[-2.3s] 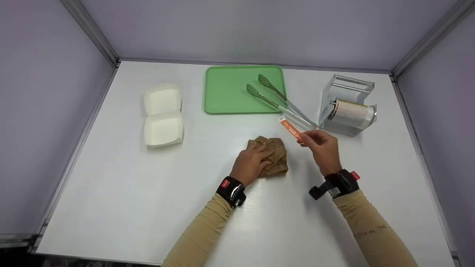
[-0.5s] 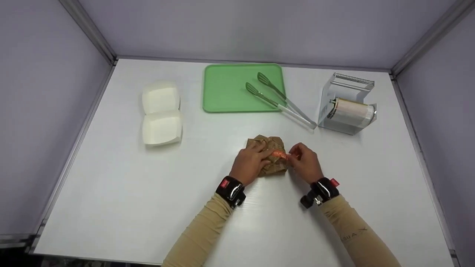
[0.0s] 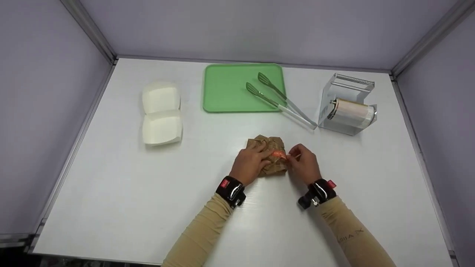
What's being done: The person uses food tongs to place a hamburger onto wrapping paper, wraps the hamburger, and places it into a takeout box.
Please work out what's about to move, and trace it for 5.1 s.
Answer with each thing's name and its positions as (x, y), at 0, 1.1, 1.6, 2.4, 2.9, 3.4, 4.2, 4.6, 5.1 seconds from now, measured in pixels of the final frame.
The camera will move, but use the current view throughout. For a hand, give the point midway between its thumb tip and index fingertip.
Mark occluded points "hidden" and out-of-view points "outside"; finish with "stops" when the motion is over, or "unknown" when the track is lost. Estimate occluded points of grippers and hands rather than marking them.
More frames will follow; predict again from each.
white and red clamshell takeout box: (162, 114) (162, 114) (162, 114) (162, 114) (158, 110) (161, 113) (186, 130) (204, 131) (223, 126)
left hand: (273, 155) (273, 154) (272, 154) (222, 140) (178, 133) (175, 137) (214, 150) (229, 157) (241, 158)
right hand: (288, 154) (280, 151) stops

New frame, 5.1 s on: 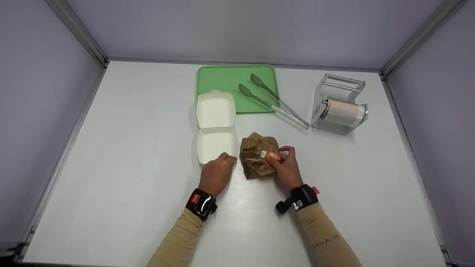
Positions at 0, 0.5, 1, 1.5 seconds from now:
left hand: (235, 159) (244, 163) (251, 162) (251, 155)

